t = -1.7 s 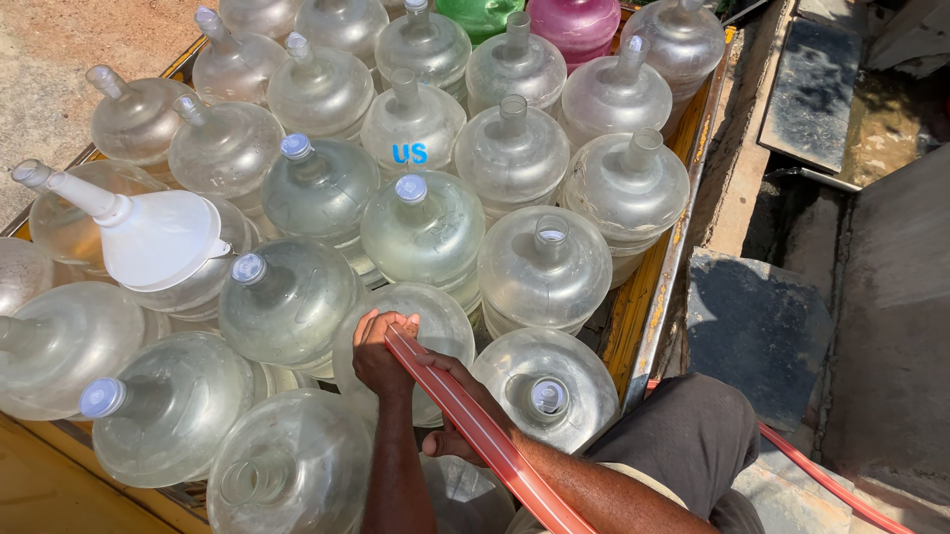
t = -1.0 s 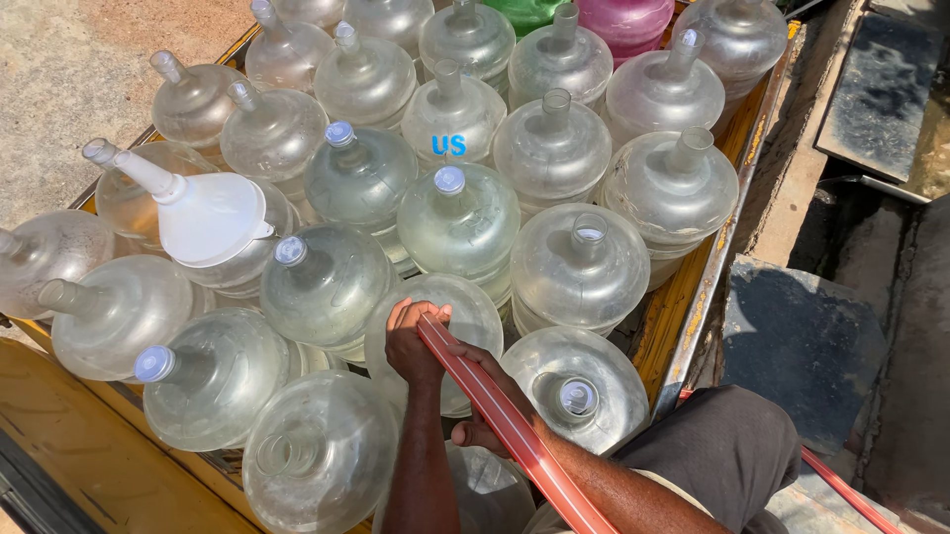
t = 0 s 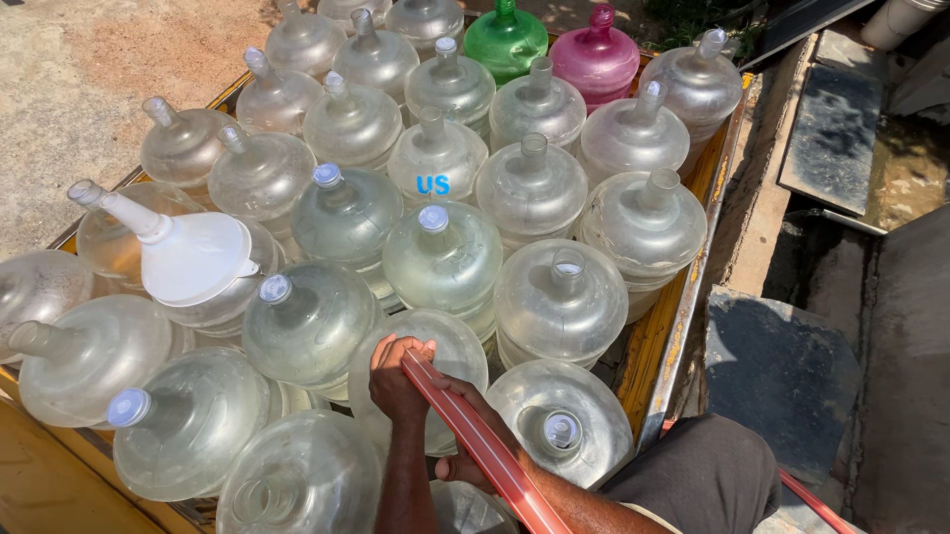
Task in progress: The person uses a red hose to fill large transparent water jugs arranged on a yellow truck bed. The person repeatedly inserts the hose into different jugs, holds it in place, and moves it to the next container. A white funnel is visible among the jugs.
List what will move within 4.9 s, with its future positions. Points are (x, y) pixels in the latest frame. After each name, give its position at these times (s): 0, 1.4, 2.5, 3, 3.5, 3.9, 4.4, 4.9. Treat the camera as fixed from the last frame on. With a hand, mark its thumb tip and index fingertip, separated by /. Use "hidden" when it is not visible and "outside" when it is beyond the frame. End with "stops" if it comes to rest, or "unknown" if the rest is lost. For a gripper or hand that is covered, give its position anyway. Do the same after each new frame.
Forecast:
red hose with white stripes: (478, 441) (494, 452) (500, 457) (488, 447) (490, 449) (488, 445) (489, 448) (526, 471)
left hand: (434, 340)/(420, 351) (435, 339)/(420, 350) (437, 338)/(421, 345) (438, 339)/(421, 345) (439, 339)/(422, 345) (437, 336)/(422, 344) (437, 336)/(420, 344) (432, 349)/(428, 332)

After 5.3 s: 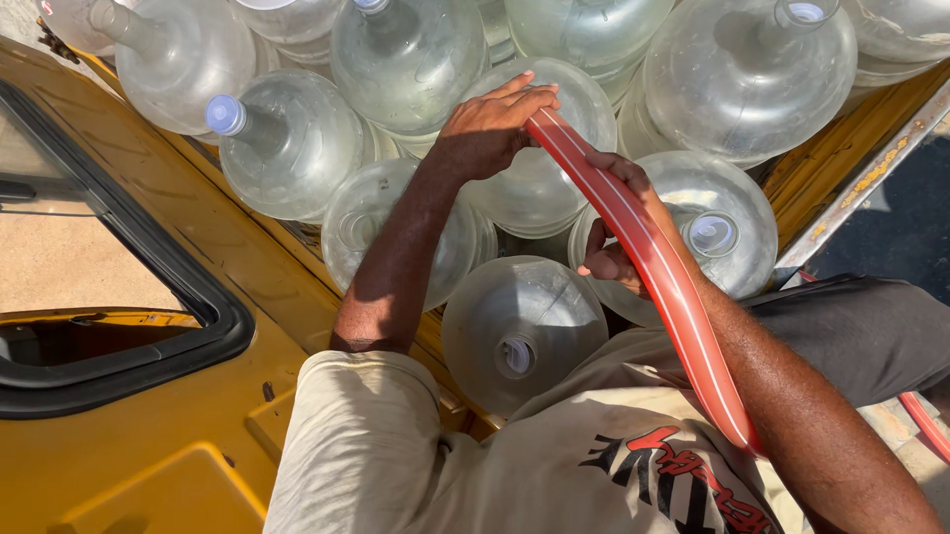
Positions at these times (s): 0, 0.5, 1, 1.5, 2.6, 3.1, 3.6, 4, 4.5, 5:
red hose with white stripes: (665, 274) (645, 258) (607, 285) (602, 290) (594, 278) (583, 282) stops
left hand: (539, 146)/(549, 108) (544, 120)/(542, 92) (549, 98)/(546, 83) (541, 120)/(551, 86) (535, 145)/(554, 87) (559, 124)/(545, 96) (560, 124)/(544, 103) (560, 123)/(542, 104) (560, 125)/(544, 104) (540, 123)/(542, 101)
right hand: (582, 256)/(594, 153) (548, 231)/(578, 123) (529, 266)/(569, 157) (551, 254)/(569, 167) (567, 221)/(567, 169) (561, 231)/(560, 179) (574, 219)/(559, 183) (567, 225)/(556, 183) (525, 271)/(556, 180) (535, 258)/(558, 182)

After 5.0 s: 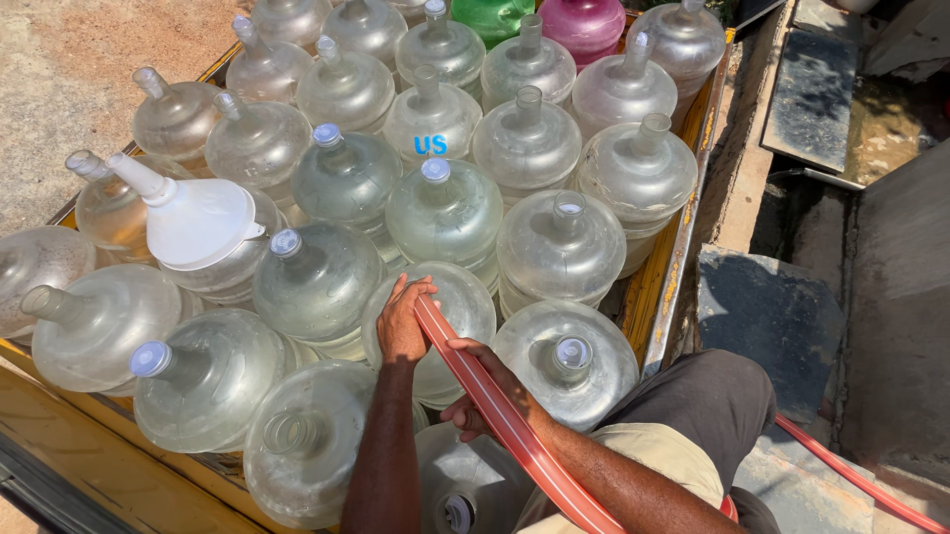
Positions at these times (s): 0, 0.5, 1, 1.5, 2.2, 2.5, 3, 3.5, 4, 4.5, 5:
right hand: (451, 409)/(454, 345) (450, 401)/(452, 340) (452, 408)/(452, 340) (457, 374)/(449, 338) (456, 383)/(452, 337) (458, 367)/(446, 336) (463, 350)/(445, 341) (462, 342)/(440, 349) (455, 377)/(450, 338) (453, 384)/(449, 336) (458, 385)/(454, 331)

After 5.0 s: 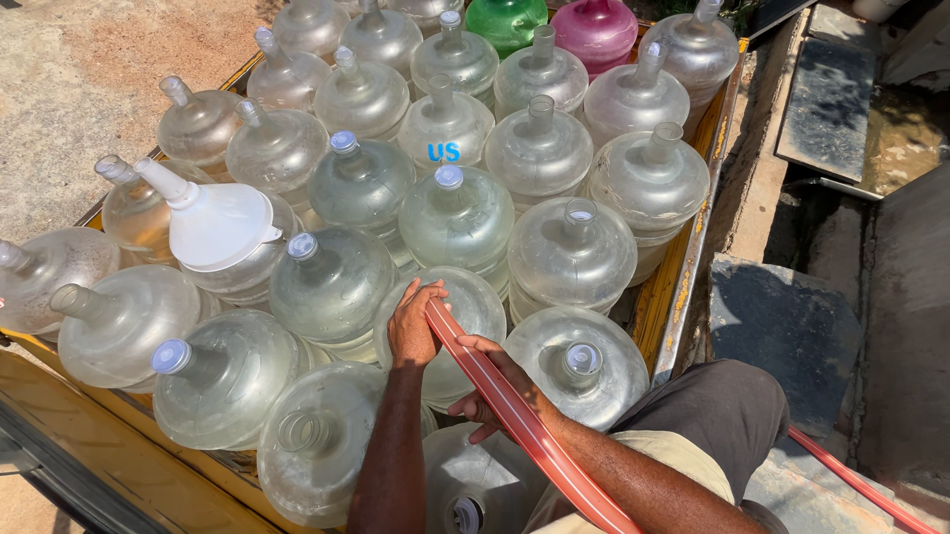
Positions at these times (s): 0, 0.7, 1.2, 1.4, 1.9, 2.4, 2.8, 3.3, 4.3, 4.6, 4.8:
red hose with white stripes: (517, 421) (542, 416) (538, 408) (524, 416) (520, 423) (518, 419) (517, 419) (520, 436) (513, 429) stops
pale blue jug cap: hidden hidden hidden hidden hidden hidden hidden (453, 280) (409, 265) (407, 304) hidden
left hand: (446, 308)/(442, 295) (428, 323)/(449, 293) (423, 318)/(441, 293) (432, 310)/(440, 288) (435, 318)/(438, 290) (435, 322)/(437, 288) (417, 315)/(434, 283) (478, 276)/(487, 240) (425, 262)/(414, 177) (425, 303)/(424, 260) (433, 326)/(436, 287)
right hand: (472, 393)/(467, 339) (476, 381)/(472, 334) (476, 358)/(469, 331) (478, 357)/(463, 333) (477, 353)/(462, 347) (477, 346)/(461, 340) (476, 356)/(464, 336) (468, 371)/(458, 344) (473, 353)/(455, 353) stops

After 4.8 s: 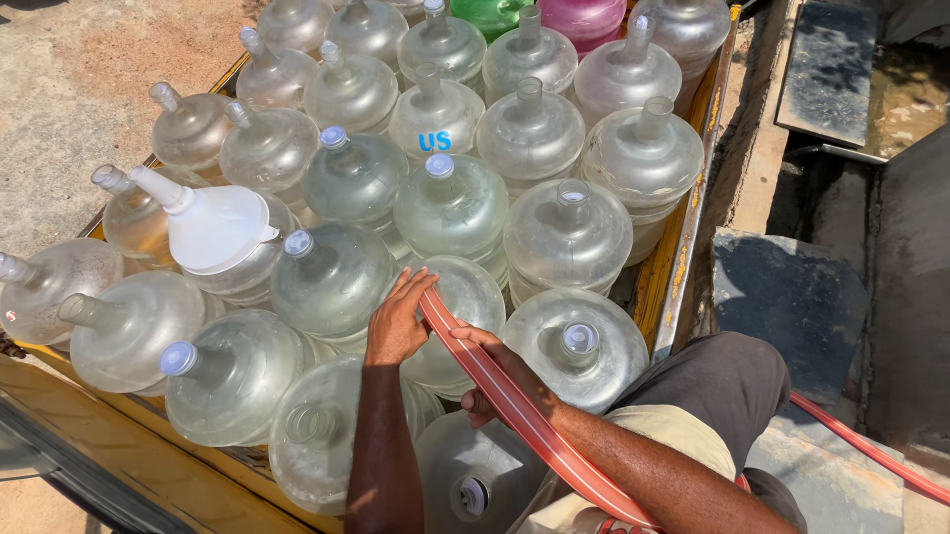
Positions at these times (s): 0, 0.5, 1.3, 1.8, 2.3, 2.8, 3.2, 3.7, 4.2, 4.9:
red hose with white stripes: (520, 415) (510, 409) (519, 408) (518, 409) (516, 406) (516, 405) (516, 405) (515, 404) (535, 401) (550, 381)
left hand: (433, 318)/(433, 278) (439, 301)/(430, 282) (445, 295)/(438, 288) (445, 297)/(438, 288) (446, 298)/(439, 289) (444, 298)/(439, 288) (443, 297)/(438, 288) (444, 297)/(438, 287) (444, 292)/(441, 276) (431, 299)/(439, 278)
right hand: (471, 343)/(459, 328) (463, 381)/(455, 330) (469, 406)/(470, 338) (478, 390)/(473, 335) (478, 376)/(469, 333) (475, 390)/(471, 335) (474, 399)/(471, 334) (482, 374)/(470, 332) (488, 363)/(472, 318) (482, 396)/(473, 315)

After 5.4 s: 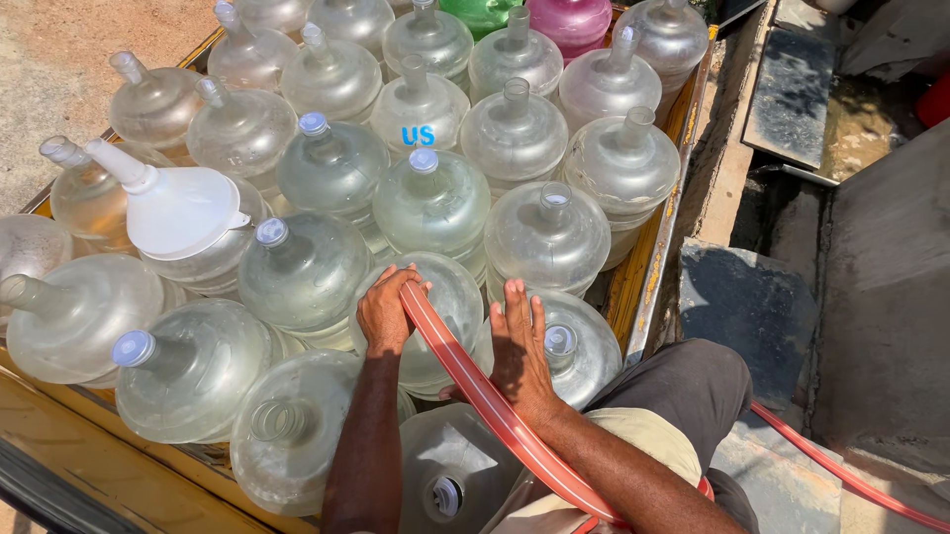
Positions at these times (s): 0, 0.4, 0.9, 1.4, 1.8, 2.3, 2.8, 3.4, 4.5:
red hose with white stripes: (487, 405) (483, 406) (492, 406) (482, 411) (487, 401) (483, 402) (482, 409) (481, 411) (540, 325)
left hand: (428, 287)/(416, 281) (427, 288)/(416, 282) (429, 288)/(417, 283) (429, 289)/(417, 285) (428, 290)/(415, 284) (427, 292)/(415, 285) (427, 291)/(415, 286) (428, 289)/(416, 283) (404, 285)/(412, 259)
right hand: (442, 402)/(494, 309) (443, 411)/(502, 326) (449, 407)/(535, 303) (449, 435)/(477, 320) (458, 418)/(466, 314) (451, 429)/(466, 330) (449, 424)/(466, 327) (458, 462)/(437, 358) (489, 349)/(479, 283)

